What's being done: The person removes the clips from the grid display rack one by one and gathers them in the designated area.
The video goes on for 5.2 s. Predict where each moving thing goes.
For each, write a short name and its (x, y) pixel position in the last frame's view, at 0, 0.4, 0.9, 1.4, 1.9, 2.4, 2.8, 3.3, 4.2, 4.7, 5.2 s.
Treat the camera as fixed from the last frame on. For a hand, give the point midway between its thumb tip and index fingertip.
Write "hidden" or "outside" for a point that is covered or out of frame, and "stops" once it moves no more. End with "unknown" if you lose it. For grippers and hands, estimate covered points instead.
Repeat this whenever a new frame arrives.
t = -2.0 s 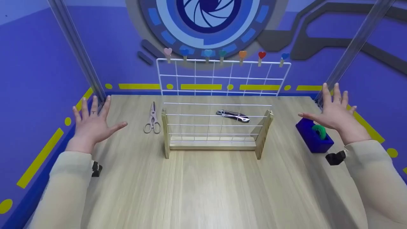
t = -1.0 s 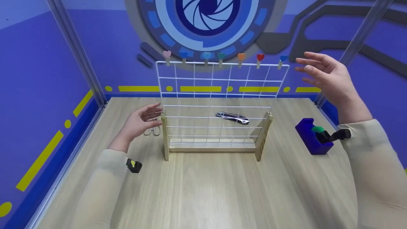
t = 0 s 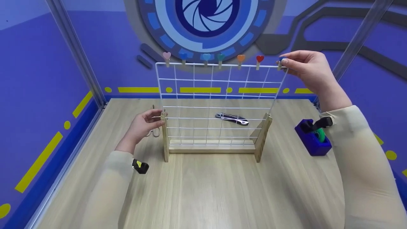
blue heart clip: (280, 63) (281, 63) (281, 62) (284, 59) (274, 83) (248, 120) (236, 139) (221, 161) (216, 175) stops
right hand: (282, 63) (282, 63) (283, 61) (288, 58) (275, 84) (250, 119) (238, 139) (222, 163) (216, 176) (217, 174) (223, 168)

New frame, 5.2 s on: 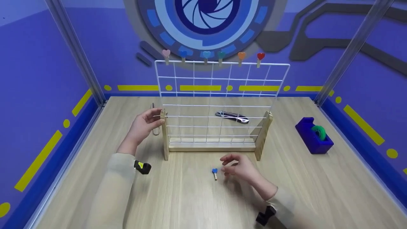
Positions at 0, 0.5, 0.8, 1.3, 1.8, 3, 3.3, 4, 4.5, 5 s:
red heart clip: (260, 59) (260, 59) (260, 59) (260, 59) (260, 59) (260, 57) (261, 59) (259, 83) (248, 116) (234, 147)
right hand: (223, 166) (241, 140) (255, 113) (272, 59) (262, 53) (263, 55) (263, 57) (259, 85) (249, 118) (234, 148)

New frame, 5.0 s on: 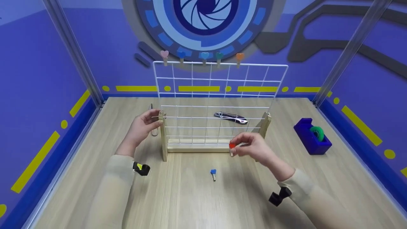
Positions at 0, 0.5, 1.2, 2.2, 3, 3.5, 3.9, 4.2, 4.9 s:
red heart clip: (232, 148) (222, 169) (220, 174) stops
right hand: (233, 149) (223, 170) (221, 175) (231, 155) (252, 82) (247, 54) (241, 58) stops

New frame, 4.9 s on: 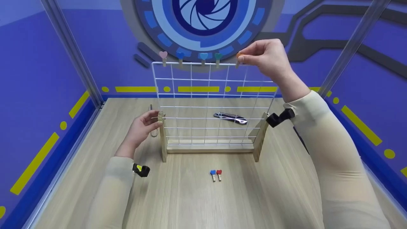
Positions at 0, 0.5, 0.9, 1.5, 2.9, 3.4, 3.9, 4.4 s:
orange heart clip: (238, 59) (240, 58) (236, 77) (238, 107) (226, 174) stops
right hand: (241, 59) (242, 59) (238, 78) (238, 108) (227, 174) (226, 175) (228, 173) (233, 155)

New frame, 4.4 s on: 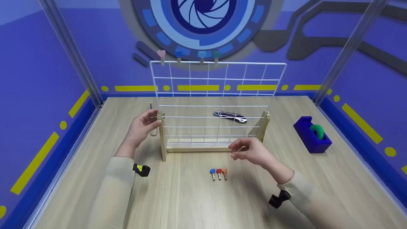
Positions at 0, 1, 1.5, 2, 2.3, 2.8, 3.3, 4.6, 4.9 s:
teal green heart clip: (216, 58) (216, 58) (216, 58) (217, 58) (217, 58) (219, 55) (226, 65) (237, 139) (236, 153)
right hand: (233, 154) (235, 79) (223, 52) (218, 59) (219, 59) (222, 55) (228, 63) (238, 140) (237, 154)

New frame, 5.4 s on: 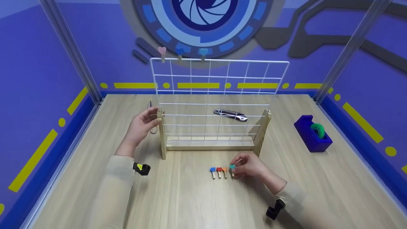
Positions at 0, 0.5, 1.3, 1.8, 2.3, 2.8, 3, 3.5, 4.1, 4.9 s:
right hand: (234, 169) (233, 172) (233, 171) (236, 159) (234, 134) (229, 94) (223, 74) (209, 50) (205, 56) (208, 54)

